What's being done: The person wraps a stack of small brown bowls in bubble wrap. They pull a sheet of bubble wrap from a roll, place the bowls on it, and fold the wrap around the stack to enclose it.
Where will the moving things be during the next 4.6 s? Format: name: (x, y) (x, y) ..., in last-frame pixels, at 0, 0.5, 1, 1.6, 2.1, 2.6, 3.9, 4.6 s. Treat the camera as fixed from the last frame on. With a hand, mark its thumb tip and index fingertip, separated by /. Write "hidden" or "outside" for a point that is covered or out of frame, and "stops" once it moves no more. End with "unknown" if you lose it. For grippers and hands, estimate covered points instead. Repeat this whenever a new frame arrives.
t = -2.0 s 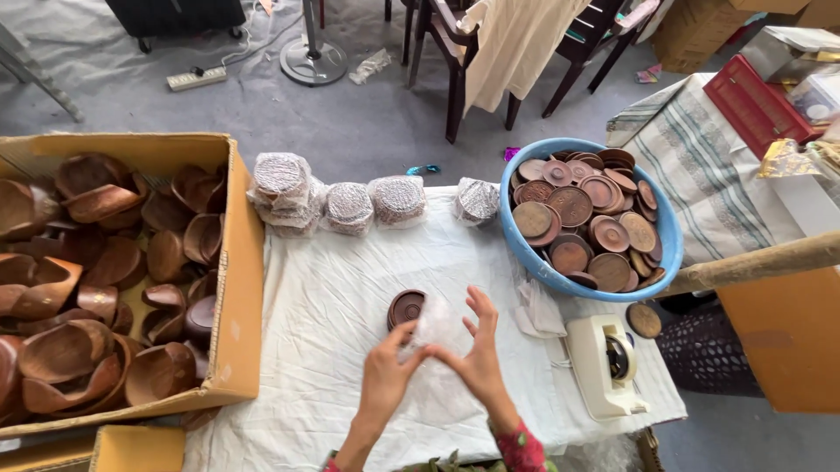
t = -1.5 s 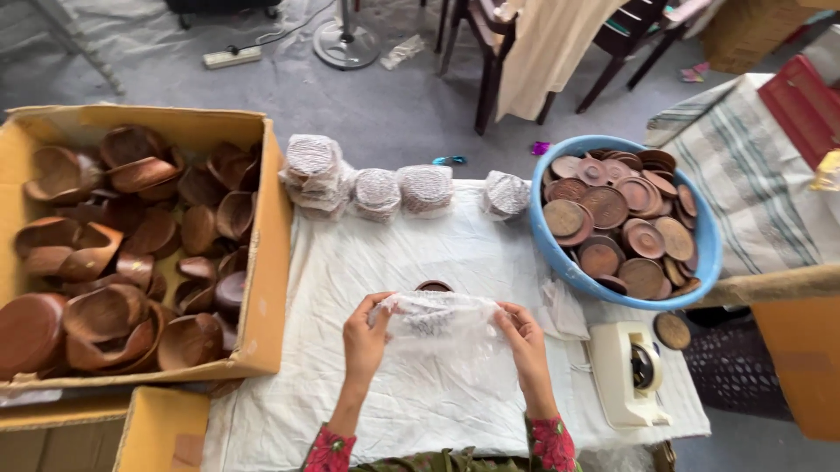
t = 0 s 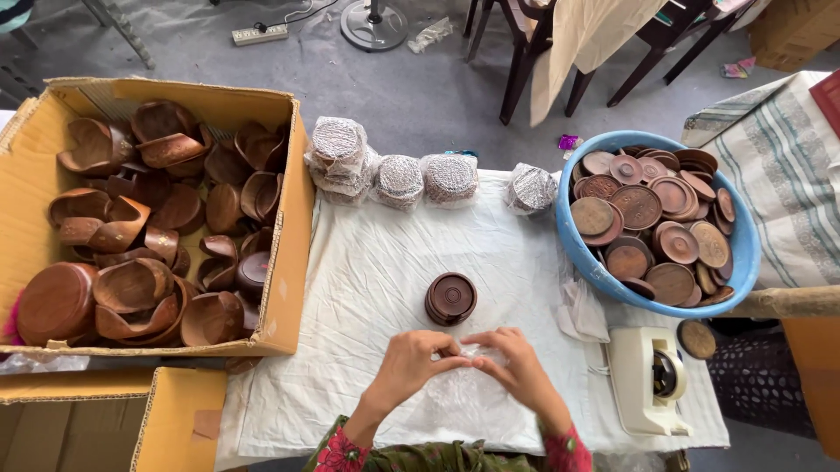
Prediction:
clear bubble wrap sheet: (466, 391) (496, 391) (499, 402) (473, 386) (475, 379) (480, 363) (481, 354) (481, 397)
left hand: (465, 364)/(453, 357) (454, 379)/(442, 383) (484, 354)/(480, 325) (436, 297)/(428, 296) (462, 317)/(449, 293) (449, 335)/(449, 317) (453, 325)/(439, 320) (455, 355)/(456, 349)
right hand: (479, 357)/(479, 341) (540, 327)/(532, 331) (503, 319)/(484, 330) (543, 325)/(548, 300) (476, 340)/(487, 321) (536, 297)/(528, 298) (488, 345)/(491, 334) (481, 354)/(482, 335)

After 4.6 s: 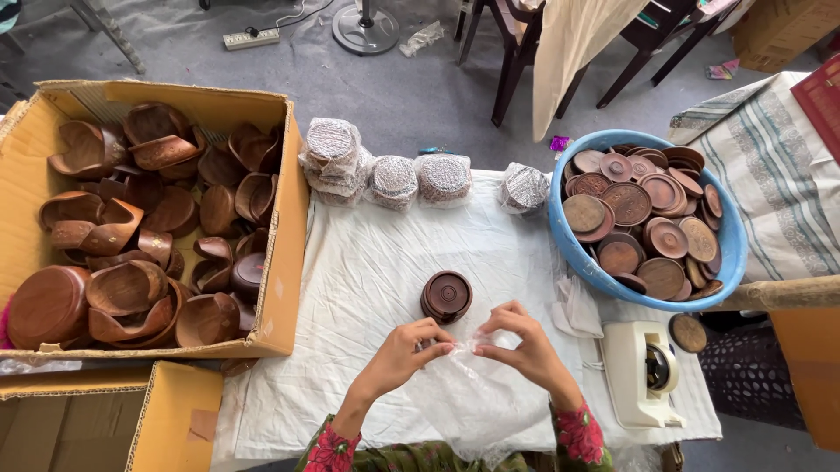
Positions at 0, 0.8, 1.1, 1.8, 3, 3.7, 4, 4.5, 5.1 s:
clear bubble wrap sheet: (478, 393) (475, 379) (479, 391) (491, 379) (473, 363) (460, 355) (486, 370) (444, 340) (459, 350)
left hand: (452, 352)/(453, 346) (427, 351)/(418, 347) (483, 351)/(467, 337) (454, 350)/(453, 351) (392, 312)/(398, 316) (451, 290)/(459, 279) (492, 317)/(484, 277) (420, 299)/(411, 292) (400, 299)/(403, 308)
right hand: (477, 351)/(478, 332) (513, 313)/(523, 319) (491, 321)/(504, 322) (543, 301)/(545, 309) (535, 314)/(533, 284) (531, 358)/(474, 329) (506, 356)/(493, 323) (533, 341)/(500, 323) (544, 326)/(539, 321)

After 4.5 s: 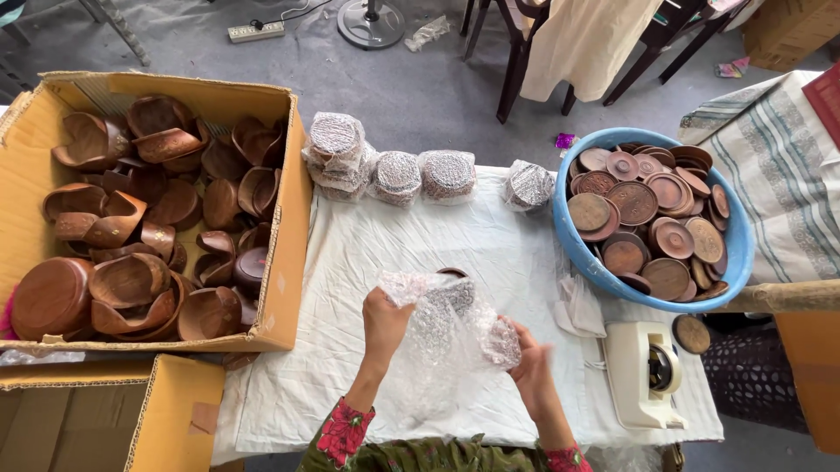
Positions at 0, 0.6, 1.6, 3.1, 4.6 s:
clear bubble wrap sheet: (444, 338) (460, 347) (479, 412) (467, 390) (464, 392)
left hand: (419, 297)/(410, 290) (399, 297)/(402, 306) (490, 344)/(477, 332) (482, 337)/(471, 332) (453, 349)/(445, 342)
right hand: (533, 339)/(500, 321) (543, 324)/(539, 319) (496, 335)/(495, 325) (494, 328)/(491, 326) (549, 309)/(545, 302)

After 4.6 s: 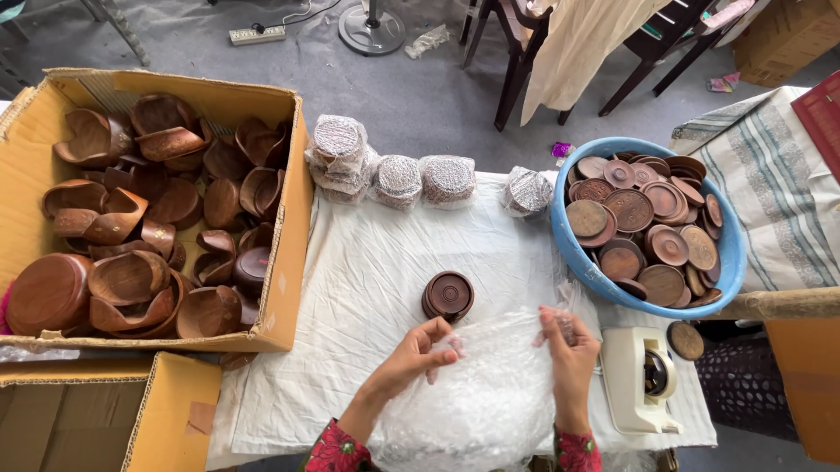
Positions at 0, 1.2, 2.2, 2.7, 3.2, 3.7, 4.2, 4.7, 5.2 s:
stack of brown wooden dishes in a round holder: (448, 296) (448, 296) (443, 286) (499, 294) (479, 311) (472, 316) (472, 317) (454, 329) (439, 331)
clear bubble wrap sheet: (472, 393) (423, 352) (431, 320) (431, 320) (463, 329) (455, 315) stops
left hand: (454, 353)/(445, 347) (440, 366)/(440, 339) (377, 339)/(373, 310) (412, 308)/(395, 293) (445, 285)/(427, 276) (386, 298)/(360, 278) (458, 351)/(443, 307) (457, 363)/(434, 310) (447, 338)/(417, 318)
right hand: (548, 316)/(544, 309) (460, 305)/(458, 298) (429, 316)/(456, 265) (477, 321)/(516, 279) (459, 340)/(503, 288) (455, 336)/(492, 294) (461, 330)/(489, 295) (474, 311)/(462, 313) (453, 348)/(453, 316)

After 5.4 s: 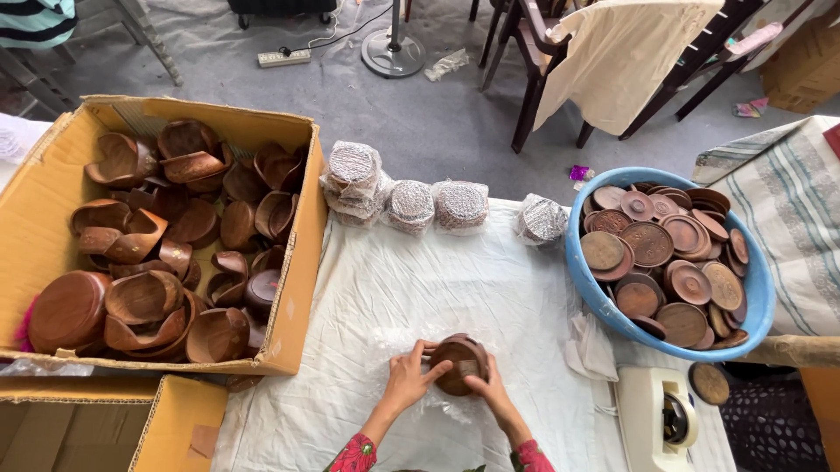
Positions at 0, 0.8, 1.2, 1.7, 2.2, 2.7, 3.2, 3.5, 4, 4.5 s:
clear bubble wrap sheet: (440, 370) (445, 371) (447, 370) (452, 362) (458, 355) (458, 351) (466, 353) (467, 357) (457, 357) (450, 359)
left hand: (453, 367)/(432, 347) (426, 349)/(420, 323) (414, 331)/(398, 308) (418, 319)/(409, 299) (427, 304)/(417, 302) (440, 323)/(445, 302) (460, 311)/(454, 311) (464, 328)/(458, 329) (455, 358)/(459, 343) (456, 394)/(459, 385)
right hand: (463, 378)/(475, 348) (477, 354)/(471, 360) (466, 352)/(465, 357) (487, 339)/(495, 327) (496, 313)/(502, 310) (498, 319)/(502, 296) (437, 371)/(449, 335) (438, 369)/(463, 331) (442, 374)/(462, 326) (458, 379)/(462, 334)

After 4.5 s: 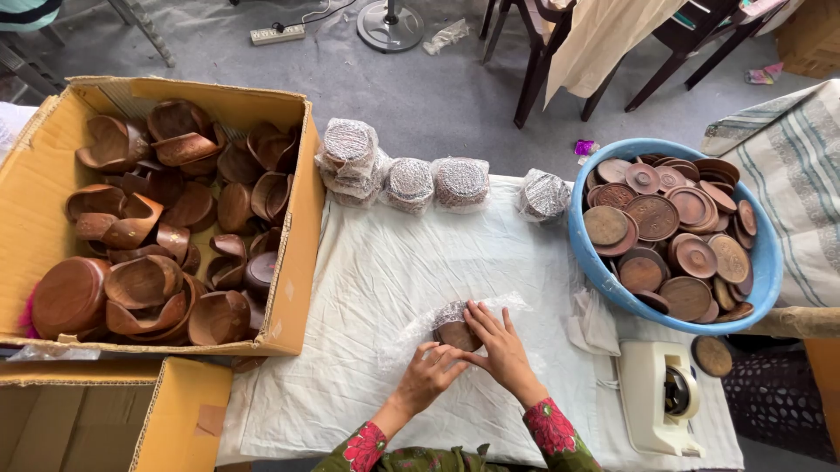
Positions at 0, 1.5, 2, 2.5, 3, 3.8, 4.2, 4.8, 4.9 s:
clear bubble wrap sheet: (454, 336) (460, 329) (451, 332) (473, 333) (477, 330) (479, 327) (487, 330) (476, 320) (476, 322)
left hand: (460, 370)/(464, 360) (454, 392)/(408, 328) (410, 353)/(396, 314) (463, 327)/(458, 319) (469, 336)/(453, 294) (472, 335)/(484, 303) (474, 337)/(487, 311) (476, 333)/(478, 301) (478, 334)/(480, 298)
right hand: (463, 355)/(466, 311) (466, 350)/(465, 320) (466, 351)/(466, 322) (473, 348)/(470, 316) (474, 348)/(463, 310) (486, 334)/(500, 301) (494, 370)/(512, 302) (489, 327)/(487, 320) (488, 327)/(485, 317)

